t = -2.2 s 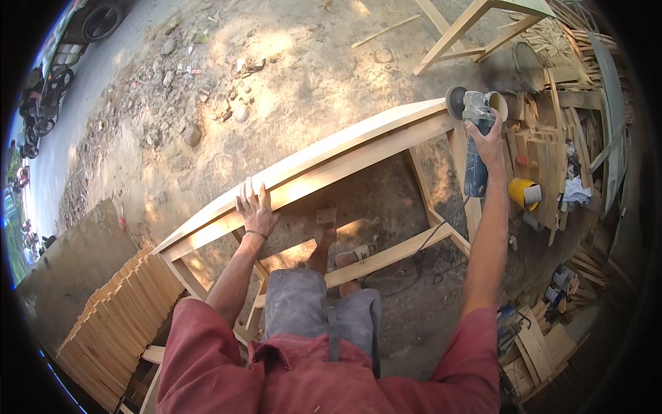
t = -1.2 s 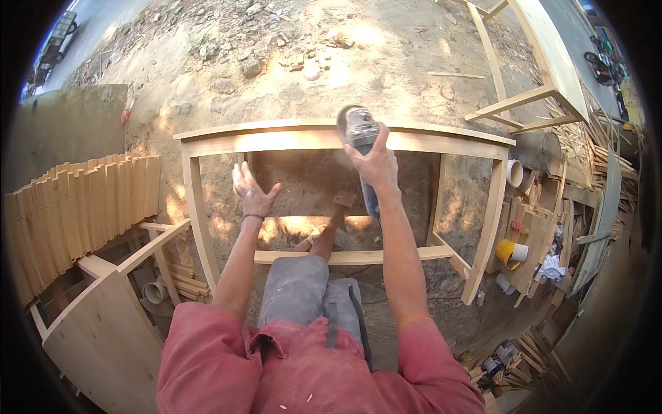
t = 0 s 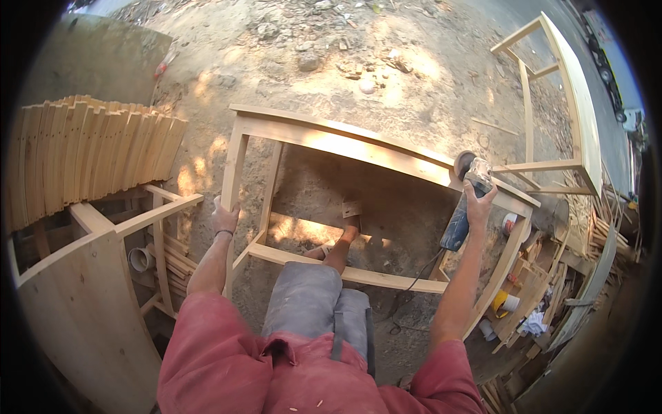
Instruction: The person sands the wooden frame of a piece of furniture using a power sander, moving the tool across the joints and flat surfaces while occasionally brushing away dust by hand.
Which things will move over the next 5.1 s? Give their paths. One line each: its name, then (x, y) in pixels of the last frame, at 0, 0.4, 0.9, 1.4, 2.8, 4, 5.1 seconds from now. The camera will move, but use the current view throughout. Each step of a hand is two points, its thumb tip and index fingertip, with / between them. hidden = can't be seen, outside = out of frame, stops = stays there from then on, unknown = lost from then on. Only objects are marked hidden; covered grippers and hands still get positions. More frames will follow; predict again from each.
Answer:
blue and grey disc sander: (471, 193) (349, 147) (277, 123) (241, 121) (409, 162) (270, 275) (253, 288)
unfinished wooden table with footrail: (357, 171) (335, 163) (346, 163) (348, 166) (349, 163) (355, 185) (355, 185)
left hand: (236, 203)/(220, 196) (242, 204)/(229, 201) (246, 204)/(234, 200) (246, 204)/(235, 200) (245, 204)/(233, 199) (204, 252)/(219, 250) (216, 288)/(226, 282)
right hand: (466, 180)/(491, 178) (335, 148)/(371, 127) (262, 127)/(293, 98) (228, 132)/(256, 99) (398, 153)/(433, 146) (275, 290)/(272, 261) (261, 301)/(254, 278)

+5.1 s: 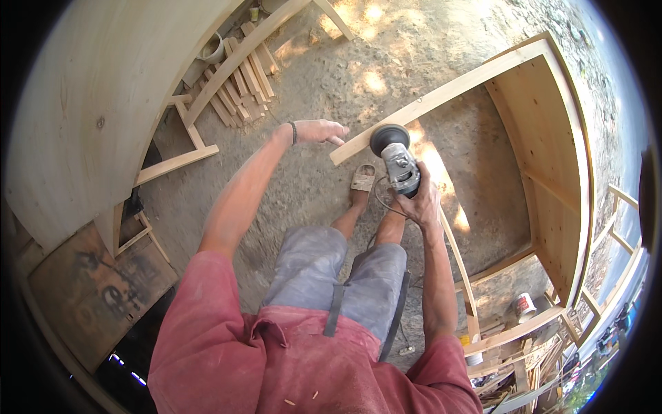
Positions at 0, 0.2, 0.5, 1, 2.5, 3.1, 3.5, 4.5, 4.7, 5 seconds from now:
blue and grey disc sander: (400, 169) (431, 148) (475, 125) (528, 92) (545, 82) (555, 117) (564, 168) (561, 290) (556, 302) (556, 309)
unfinished wooden table with footrail: (528, 176) (531, 172) (537, 173) (534, 158) (535, 153) (535, 161) (531, 170) (545, 210) (542, 208) (543, 204)
left hand: (347, 128)/(346, 132) (358, 153)/(352, 128) (396, 136)/(385, 106) (447, 96)/(431, 81) (439, 103)/(431, 89) (434, 99)/(425, 85) (429, 92)/(418, 80) (573, 233)/(593, 220) (567, 231)/(584, 216) (565, 224)/(584, 210)
right hand: (393, 192)/(418, 160) (420, 172)/(450, 142) (463, 145)/(491, 118) (518, 108)/(541, 87) (528, 76)/(560, 94) (540, 107)/(567, 131) (556, 156)/(573, 182) (561, 282)/(563, 299) (556, 295)/(556, 310) (557, 303)/(556, 316)

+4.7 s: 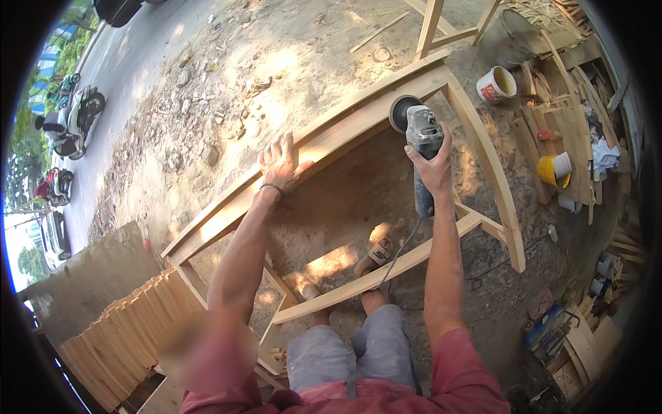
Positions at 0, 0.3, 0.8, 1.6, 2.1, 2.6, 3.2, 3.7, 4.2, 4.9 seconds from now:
blue and grey disc sander: (423, 138) (442, 120) (447, 124) (415, 317) (362, 387) (309, 376) (328, 405) outside outside outside
unfinished wooden table with footrail: (331, 155) (327, 153) (326, 156) (311, 179) (311, 179) (311, 179) (311, 179) (317, 193) (295, 191) (420, 141)
left hand: (313, 163)/(287, 132) (305, 171)/(281, 137) (302, 171)/(279, 138) (330, 261)/(327, 237) (256, 377)/(255, 372) (256, 377)/(257, 373) (204, 294)/(211, 292) (201, 248)/(220, 251) (155, 241)/(172, 251) unknown
right hand: (408, 147)/(442, 122) (427, 130)/(459, 107) (434, 135)/(462, 112) (403, 331)/(431, 299) (352, 395)/(374, 377) (303, 386)/(315, 365) (326, 410)/(333, 396) outside outside outside

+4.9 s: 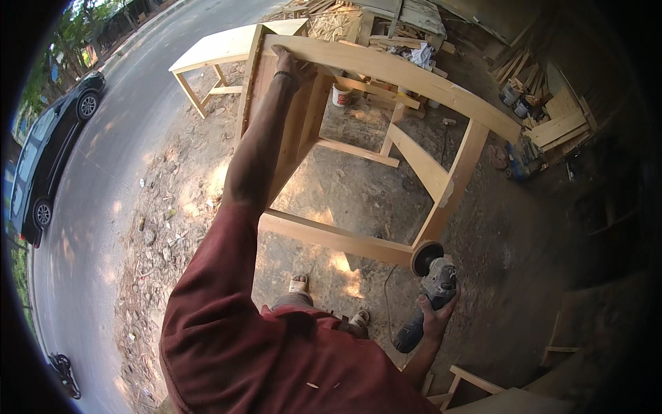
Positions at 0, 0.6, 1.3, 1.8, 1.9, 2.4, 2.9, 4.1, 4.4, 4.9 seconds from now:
blue and grey disc sander: (435, 290) (398, 267) (314, 220) (307, 212) (314, 212) (373, 228) (325, 205) (272, 187) (262, 178) (258, 196)
unfinished wooden table with footrail: (326, 135) (323, 135) (323, 119) (325, 111) (328, 112) (325, 111) (329, 114) (345, 120) stops
left hand: (272, 43)/(299, 51) (313, 16)/outside (297, 46)/(278, 23) (290, 38)/(271, 21) (294, 37)/(274, 21) (288, 35)/(272, 19) (303, 42)/(285, 31) (303, 44)/(281, 22) stops
right hand: (421, 297)/(454, 276) (379, 276)/(419, 263) (296, 235)/(334, 208) (292, 228)/(328, 203) (298, 227)/(336, 204) (356, 233)/(399, 224) (307, 212)/(351, 198) (255, 197)/(294, 179) (246, 190)/(283, 170) (245, 208)/(280, 189)

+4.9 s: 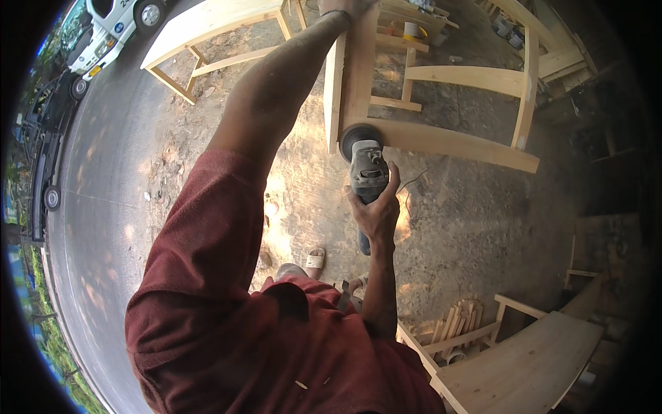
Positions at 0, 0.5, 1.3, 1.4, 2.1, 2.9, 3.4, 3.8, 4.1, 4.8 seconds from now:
blue and grey disc sander: (367, 174) (366, 170) (373, 158) (377, 158) (428, 168) (490, 171) (522, 184) (536, 190) (518, 174) (530, 179)
left hand: outside outside outside outside (374, 1)/outside outside outside stops
right hand: (352, 190)/(394, 161) (348, 186)/(390, 159) (357, 173)/(401, 145) (361, 174)/(406, 146) (410, 179)/(448, 164) (475, 178)/(503, 169) (516, 182)/(533, 181) (534, 184)/(541, 184) (509, 177)/(528, 172) (523, 179)/(538, 176)

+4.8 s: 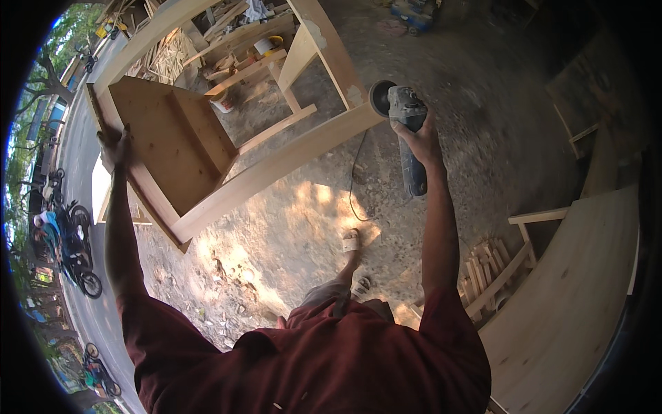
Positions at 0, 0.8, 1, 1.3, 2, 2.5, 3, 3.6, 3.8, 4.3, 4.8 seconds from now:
blue and grey disc sander: (408, 117) (341, 171) (339, 169) (409, 127) (280, 195) (207, 218) (206, 226) (309, 171) (354, 151) (413, 124) (469, 137)
unfinished wooden table with footrail: (197, 135) (200, 136) (201, 135) (198, 139) (186, 158) (182, 155) (179, 161) (186, 144) (190, 144) (198, 147) (204, 146)
left hand: (128, 127)/(99, 133) (130, 125)/(101, 132) (128, 124)/(100, 130) (128, 128)/(98, 134) (139, 123)/(105, 133) (148, 122)/(113, 132) (144, 126)/(110, 135) (143, 134)/(111, 140) (143, 136)/(111, 142) (139, 141)/(108, 148) (128, 142)/(99, 150)
right hand: (393, 126)/(419, 104) (332, 190)/(359, 153) (329, 190)/(356, 150) (395, 132)/(418, 113) (272, 207)/(293, 159) (205, 232)/(209, 186) (204, 242)/(208, 196) (294, 180)/(319, 137) (340, 160)/(367, 122) (402, 128)/(423, 100) (463, 126)/(476, 117)

